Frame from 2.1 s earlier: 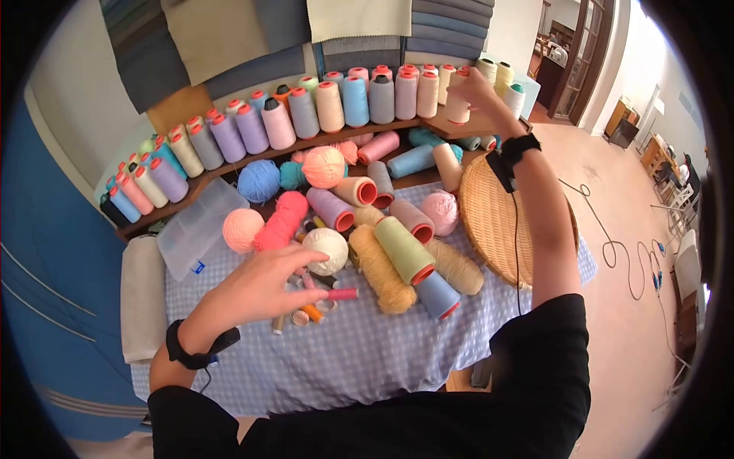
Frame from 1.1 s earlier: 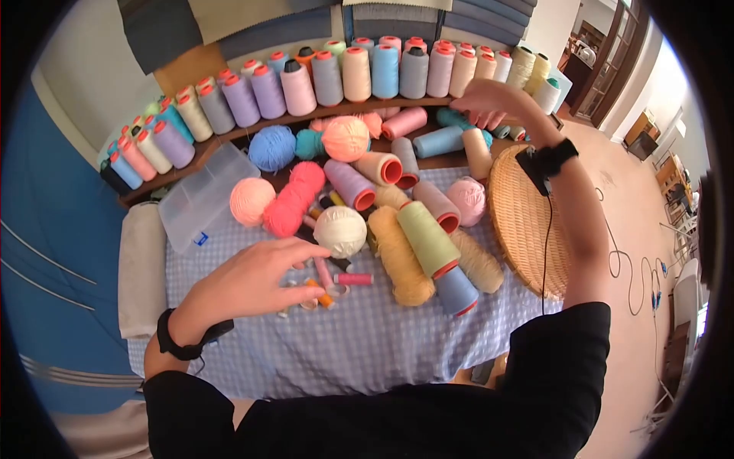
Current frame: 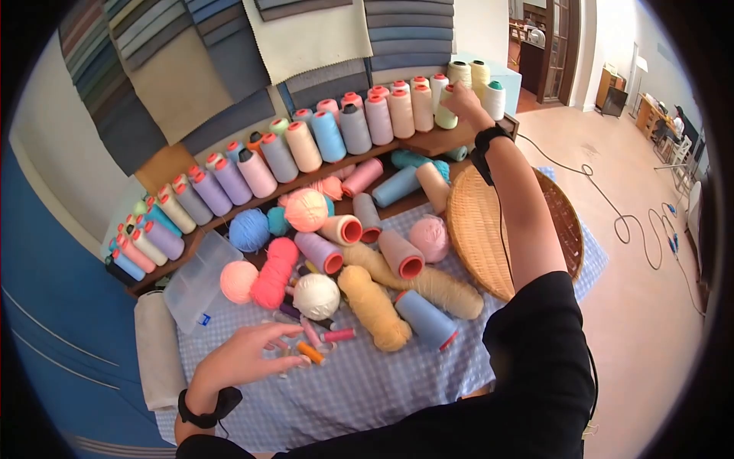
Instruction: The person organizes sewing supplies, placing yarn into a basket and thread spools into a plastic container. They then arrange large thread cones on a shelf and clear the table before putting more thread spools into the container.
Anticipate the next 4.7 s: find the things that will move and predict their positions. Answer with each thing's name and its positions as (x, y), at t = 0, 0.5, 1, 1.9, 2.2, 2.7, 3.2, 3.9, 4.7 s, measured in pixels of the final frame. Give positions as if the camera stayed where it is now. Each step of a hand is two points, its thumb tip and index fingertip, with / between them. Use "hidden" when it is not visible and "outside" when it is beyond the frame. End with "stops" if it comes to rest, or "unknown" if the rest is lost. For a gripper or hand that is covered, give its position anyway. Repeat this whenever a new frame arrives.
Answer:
beige thread cone: (341, 228) (341, 228) (341, 228) (475, 101) (466, 103) (458, 99) stops
grey thread cone: (367, 216) (367, 216) (367, 216) (367, 216) (367, 216) (367, 216) (370, 227) (477, 100) (475, 98)
left hand: (300, 365)/(302, 329) (268, 323)/(263, 297) (240, 357)/(227, 331) (239, 386)/(215, 363) (242, 384)/(216, 365) (243, 383)/(222, 368) stops
right hand: (439, 101)/(452, 90) (447, 107)/(450, 114) (355, 237)/(355, 218) (471, 98)/(469, 100) (459, 110)/(472, 100) (462, 117)/(469, 118) (363, 227)/(375, 211) (471, 117)/(475, 105) (479, 111)/(483, 110)

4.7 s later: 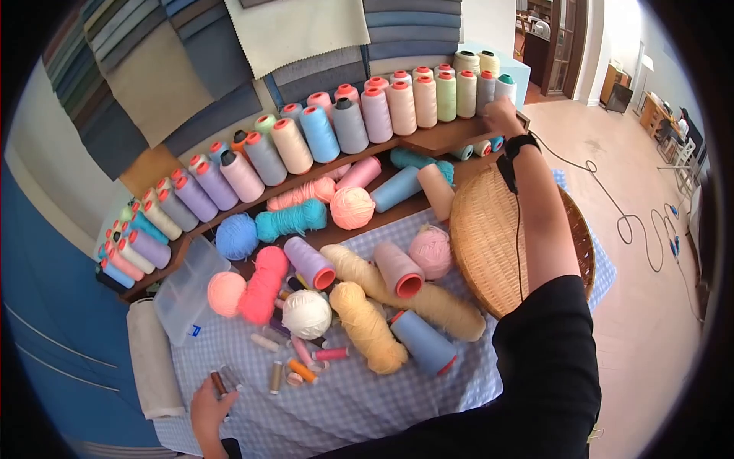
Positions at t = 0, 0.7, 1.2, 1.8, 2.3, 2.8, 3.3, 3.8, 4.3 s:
dusty pink thread cone: (398, 270) (398, 270) (449, 135) (502, 104) (514, 104) (507, 104) (508, 103) (521, 103) (517, 104)
right hand: (487, 106)/(491, 106) (379, 258)/(387, 227) (444, 117)/(447, 109) (498, 103)/(513, 93) (510, 104)/(524, 99) (500, 112)/(513, 112) (501, 116)/(513, 115) (512, 116)/(522, 119) (508, 118)/(518, 119)

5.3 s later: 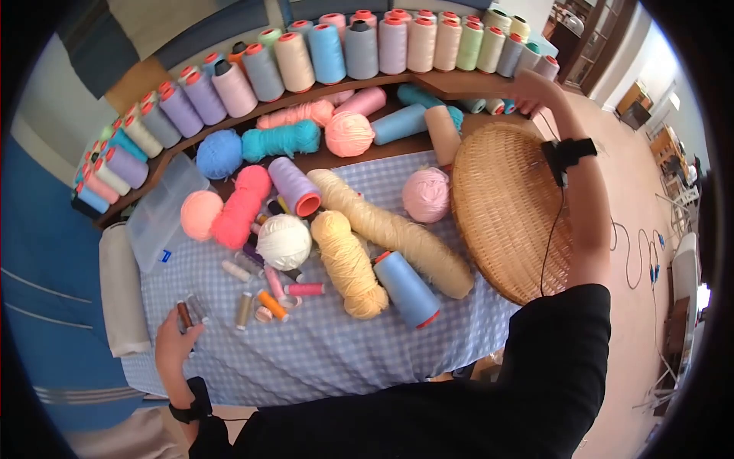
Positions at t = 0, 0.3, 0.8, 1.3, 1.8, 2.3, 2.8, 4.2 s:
blue thread cone: (406, 289) (406, 289) (412, 301) (471, 76) (518, 69) stops
peach thread cone: (443, 134) (443, 134) (443, 134) (443, 134) (443, 134) (443, 134) (443, 134) (490, 61)
right hand: (502, 90)/(510, 100) (445, 126)/(450, 128) (388, 300)/(384, 260) (464, 69)/(468, 36) (510, 60)/(526, 48) (520, 66)/(552, 70) (513, 83)/(527, 94) (483, 46)/(496, 35)

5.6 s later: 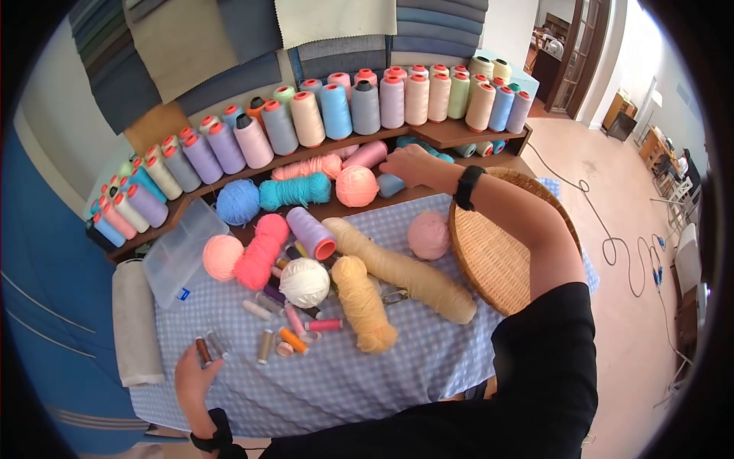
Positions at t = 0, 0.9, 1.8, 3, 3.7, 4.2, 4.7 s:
sky blue thread cone: (393, 182) (460, 111) (467, 109) stops
pink thread cone: (366, 156) (366, 156) hidden (440, 110) stops
lavender thread cone: (311, 233) (311, 233) (311, 233) (311, 233) (311, 233) (309, 230) (308, 215)
peach yarn ball: (357, 186) (357, 186) (357, 186) (357, 186) (357, 186) (373, 181) (376, 181)
left hand: (221, 364)/(199, 347) (215, 369)/(196, 347) (195, 383)/(175, 360) (202, 387)/(182, 361) (198, 392)/(179, 367) (196, 387)/(178, 360) (203, 387)/(184, 360)
right hand: (409, 185)/(389, 169) (455, 110)/(468, 80) (362, 170)/(362, 163) (436, 115)/(451, 81) (332, 182)/(347, 176) (301, 232)/(317, 209) (303, 218)/(295, 186)

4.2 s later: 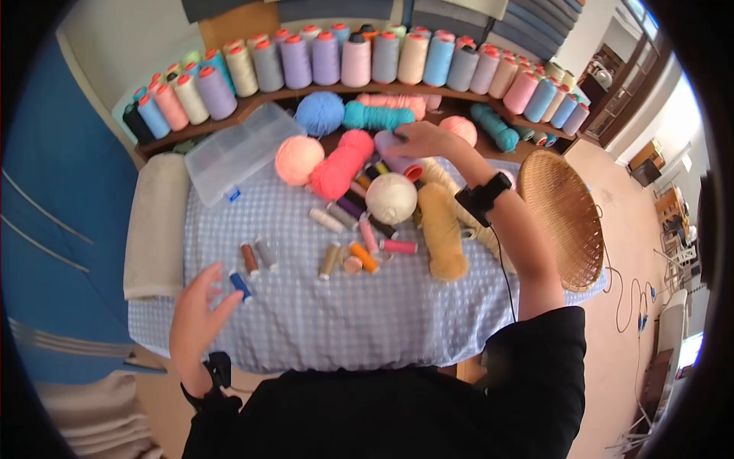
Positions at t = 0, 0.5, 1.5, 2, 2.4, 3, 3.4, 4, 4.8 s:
lavender thread cone: (397, 155) (421, 134) (598, 137) (589, 127) stops
left hand: (238, 300)/(220, 265) (244, 302)/(224, 268) (238, 301)/(227, 268) (239, 298)/(234, 270) (244, 299)/(238, 271) (241, 297)/(236, 273) (237, 297)/(232, 272) (245, 300)/(230, 268) (250, 284)/(246, 268)
right hand: (391, 153)/(404, 139) (417, 135)/(407, 108) (593, 129)/(607, 131) (584, 120)/(596, 124) (584, 118)/(592, 122) (585, 115)/(588, 121) (581, 115)/(588, 124) (598, 113)/(603, 117) (428, 133)/(424, 121)

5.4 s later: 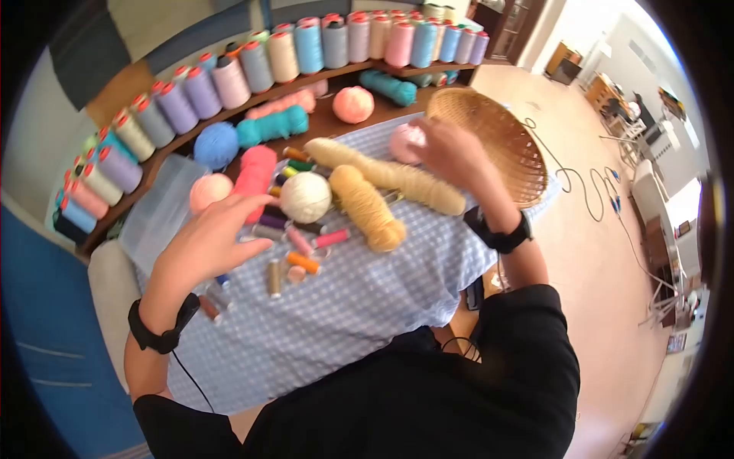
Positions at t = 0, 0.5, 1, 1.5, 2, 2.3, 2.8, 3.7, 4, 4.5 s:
yellow yarn skein: (367, 208) (378, 210) (517, 138) (526, 163) stops
long cream yarn skein: (388, 174) (387, 176) (557, 126) (486, 128) stops
light pink yarn ball: (406, 143) (406, 143) (406, 143) (419, 142) (439, 116) (486, 153) stops
white yarn ball: (305, 197) (305, 197) (305, 197) (305, 197) (305, 197) (305, 197) (329, 180) (455, 124) stops
round wicker basket: (490, 146) (490, 146) (490, 146) (490, 146) (490, 146) (490, 146) (490, 146) (485, 140) (478, 141) (476, 140)
left hand: (266, 248)/(270, 202) (383, 228)/(409, 210) (541, 119)/(522, 113) (446, 146)/(436, 120) (448, 123)/(424, 90) (409, 127)/(393, 96) (346, 202)/(341, 165) (454, 189)/(458, 152) (459, 268)/(474, 228) (435, 288)/(458, 247)
right hand: (410, 144)/(410, 126) (423, 184)/(418, 163) (604, 115)/(608, 97) (548, 137)/(545, 135) (540, 156)/(537, 152) (534, 167)/(534, 160) (531, 184)/(555, 185) (535, 189)/(532, 180) (525, 187)/(531, 174) (527, 174)/(530, 164)

